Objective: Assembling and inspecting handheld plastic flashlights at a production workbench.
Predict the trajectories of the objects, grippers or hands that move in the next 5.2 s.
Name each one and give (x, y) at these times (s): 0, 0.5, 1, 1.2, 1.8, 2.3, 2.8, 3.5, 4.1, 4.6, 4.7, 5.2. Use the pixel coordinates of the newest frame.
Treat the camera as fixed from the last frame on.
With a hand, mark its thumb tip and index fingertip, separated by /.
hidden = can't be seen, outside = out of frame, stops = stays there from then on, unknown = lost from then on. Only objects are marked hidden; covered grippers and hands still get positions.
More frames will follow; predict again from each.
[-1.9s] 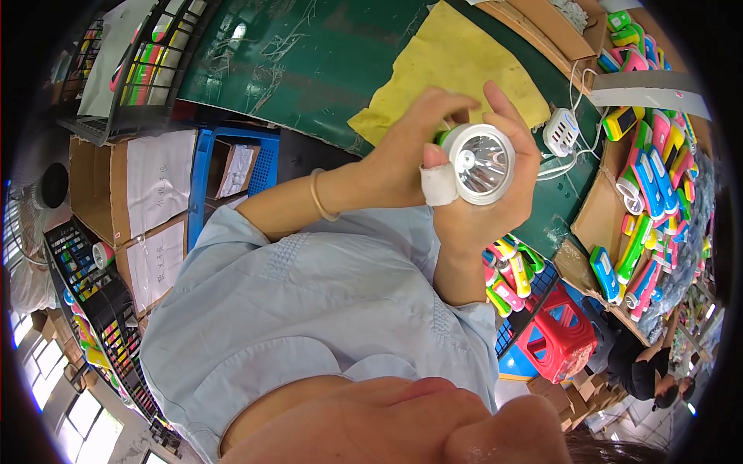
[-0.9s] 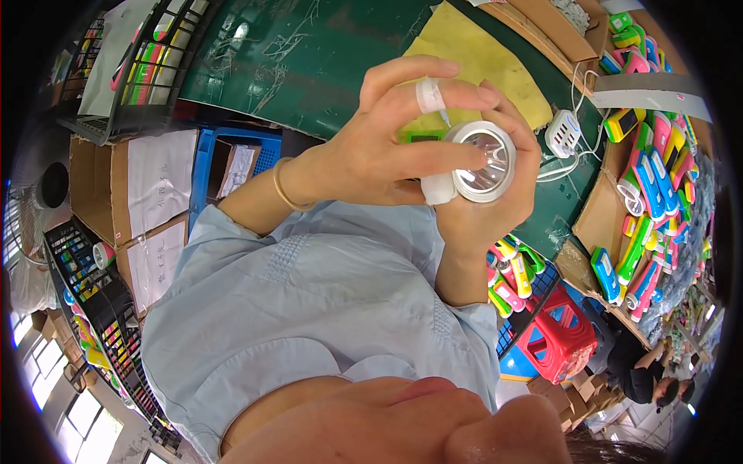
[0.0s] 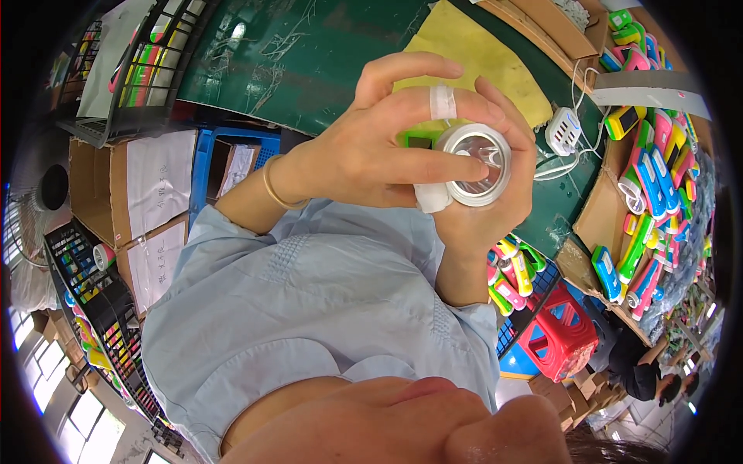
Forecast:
blue and green flashlight: (467, 161) (470, 159) (466, 163) (468, 164) (481, 162) (453, 94) (448, 101) (444, 103) (431, 100) outside outside hidden
left hand: (443, 173)/(479, 174) (445, 173)/(483, 171) (434, 190)/(477, 139) (456, 185)/(471, 141) (470, 175)/(469, 135) (451, 67)/(471, 54) (446, 57)/(474, 62) (441, 19)/(474, 67) (424, 20)/(435, 65) outside outside (428, 114)/(448, 170)
right hand: (412, 156)/(486, 105) (413, 153)/(490, 103) (400, 155)/(479, 108) (403, 156)/(478, 113) (425, 133)/(497, 111) (413, 136)/(448, 134) (477, 121)/(428, 125) (465, 120)/(433, 118) (434, 114)/(427, 105) (649, 235)/(641, 230) (651, 240)/(646, 233) (501, 139)/(495, 111)

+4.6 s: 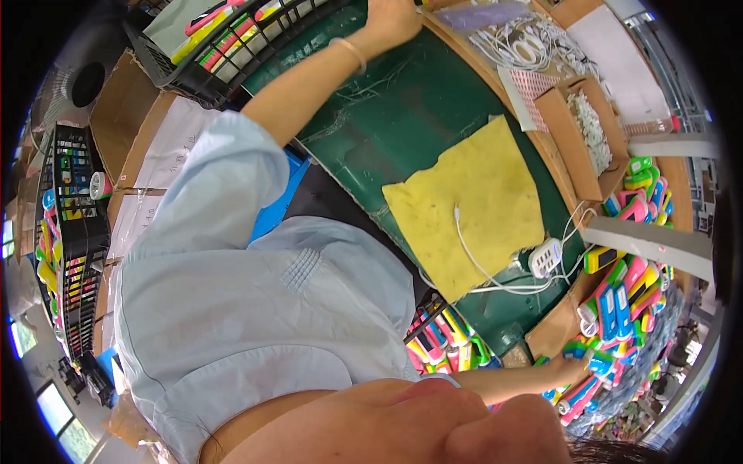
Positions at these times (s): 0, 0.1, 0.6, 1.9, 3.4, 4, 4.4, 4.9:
blue and green flashlight: (477, 91) (478, 75) outside hidden hidden hidden hidden hidden
pink and green flashlight: hidden hidden (508, 239) (492, 152) (442, 268) (458, 215) (459, 211) (461, 176)
white USB charging cable: (474, 261) (474, 261) (474, 261) (499, 242) (490, 282) (485, 259) (473, 230) (487, 288)
left hand: (410, 5)/outside (402, 2)/outside (453, 216)/(446, 262) (504, 181)/(494, 107) (431, 277)/(473, 249) (458, 242)/(480, 180) (458, 243)/(470, 189) (471, 192)/(493, 151)
right hand: (592, 353)/(587, 348) (593, 358)/(591, 352) (499, 256)/(502, 231) (489, 245)/(489, 240) (443, 242)/(470, 219) (484, 263)/(471, 266) (472, 238)/(471, 248) (521, 274)/(538, 250)

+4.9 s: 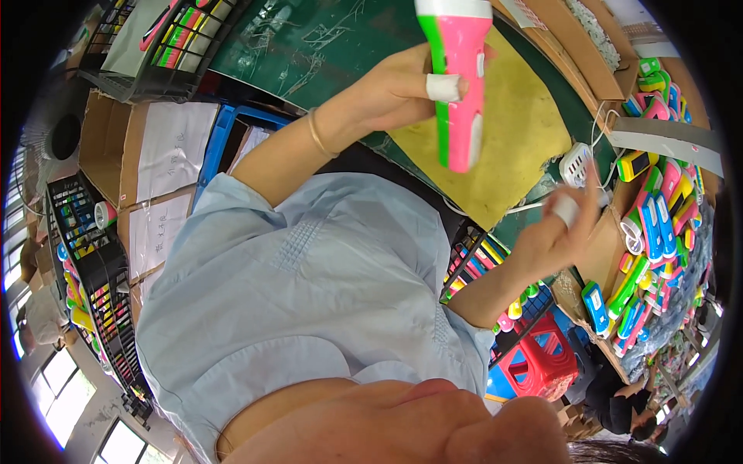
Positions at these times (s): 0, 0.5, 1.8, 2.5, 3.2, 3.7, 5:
pink and green flashlight: (459, 81) (463, 99) hidden hidden hidden hidden hidden
pink and yellow flashlight: hidden hidden (523, 130) (526, 154) stops
white USB charging cable: (522, 209) (512, 132) (510, 144) stops
wooden tray of cables and parts: (555, 52) (555, 52) (555, 52) outside outside outside hidden
left hand: (474, 93)/(489, 51) (468, 63)/(496, 63) (484, 73)/(485, 62) outside outside outside outside
right hand: (557, 185)/(570, 155) (445, 138)/(482, 124) (528, 118)/(517, 112) outside outside outside outside

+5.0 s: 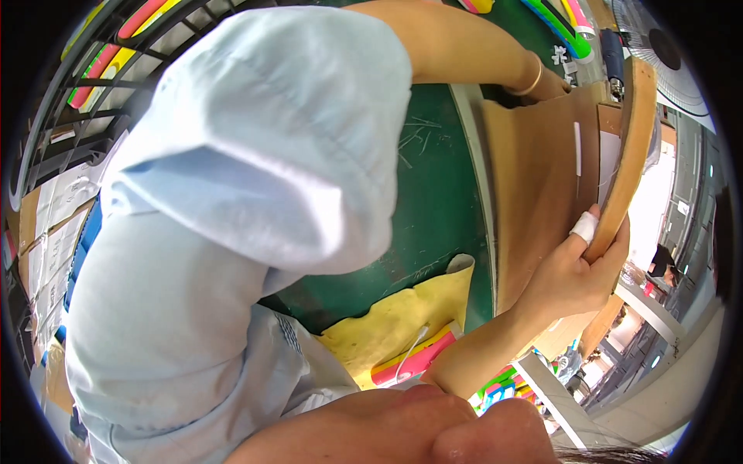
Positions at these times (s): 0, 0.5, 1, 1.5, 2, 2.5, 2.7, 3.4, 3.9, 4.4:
wooden tray of cables and parts: (621, 191) (616, 197) (566, 179) (551, 180) (560, 188) stops
handful of small white plastic pieces: (561, 56) (557, 43) (551, 29) (545, 14) (546, 21) (531, 8) (532, 11) (587, 251) hidden hidden
left hand: (547, 111)/(562, 114) (573, 84)/(578, 83) (540, 24)/(537, 17) (543, 35)/outside (545, 25)/outside (541, 6)/(531, 0) (537, 9)/(536, 0) (599, 261)/(585, 240) (506, 11)/(506, 4) (517, 18)/(518, 11)
right hand: (598, 212)/(620, 215) (593, 216)/(615, 218) (522, 204)/(559, 176) (504, 190)/(543, 169) (516, 253)/(536, 238) (493, 256)/(510, 248) (484, 268)/(500, 262) (477, 294)/(492, 289) stops

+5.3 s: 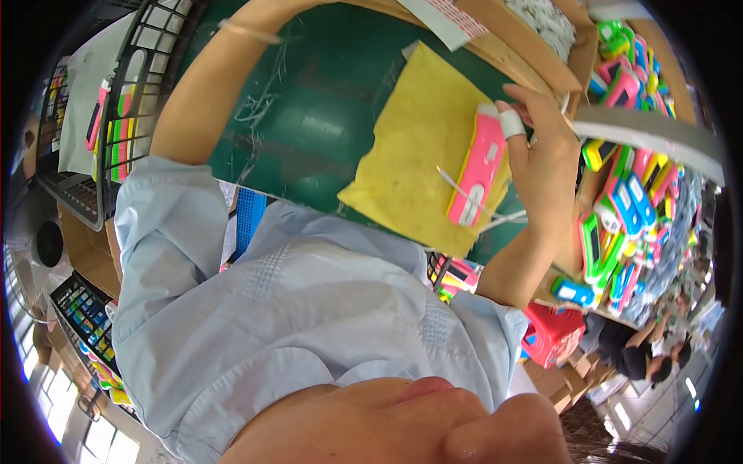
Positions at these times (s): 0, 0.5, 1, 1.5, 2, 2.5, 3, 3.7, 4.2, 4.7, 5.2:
pink and yellow flashlight: (481, 165) (467, 156) (430, 154) (434, 149) (440, 142) (422, 192) (402, 210) (423, 180) (421, 193) (424, 164) (421, 185)
white USB charging cable: (467, 197) (467, 197) (486, 232) (429, 248) (475, 190) (416, 266) (429, 243) (466, 212) (446, 195) (469, 204) (491, 199)
left hand: outside (433, 145)/(436, 117) (454, 117)/(456, 118) (450, 125)/(450, 106) (472, 108)/(468, 98) (430, 137)/(460, 120) (342, 164)/(451, 139) (433, 204)/(410, 122) (435, 208)/(422, 147) (441, 167)/(419, 111) (369, 105)/(430, 107)
right hand: (508, 118)/(515, 95) (444, 182)/(485, 158) (411, 245)/(421, 223) (436, 227)/(435, 214) (474, 188)/(474, 182) (419, 259)/(421, 246) (395, 233)/(420, 210) (458, 211)/(447, 215) (447, 200)/(450, 206) (470, 213)/(464, 198) (409, 191)/(457, 174)

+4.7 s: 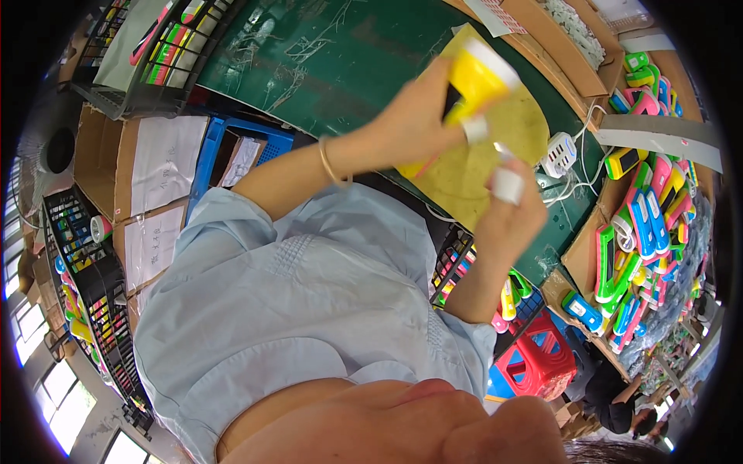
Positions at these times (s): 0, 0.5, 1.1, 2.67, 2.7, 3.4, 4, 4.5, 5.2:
pink and yellow flashlight: (467, 99) (462, 112) (466, 125) hidden hidden outside hidden hidden hidden
pink and yellow flashlight: hidden hidden hidden outside outside (448, 116) (476, 97) (479, 77) (469, 118)
white USB charging cable: (504, 157) (525, 159) (524, 192) (518, 216) (515, 217) (499, 182) (519, 185) (507, 180) (476, 145)
left hand: (478, 124)/(463, 69) (424, 35)/(475, 63) (436, 43)/(496, 101) outside outside (471, 96)/(474, 93) (501, 92)/(486, 70) (508, 96)/(480, 45) (498, 89)/(497, 102)
right hand: (503, 168)/(498, 154) (442, 144)/(493, 130) (468, 143)/(454, 140) (607, 205)/(606, 178) (572, 193)/(569, 165) (475, 169)/(505, 146) (512, 183)/(521, 164) (502, 180)/(502, 163) (482, 149)/(485, 139)

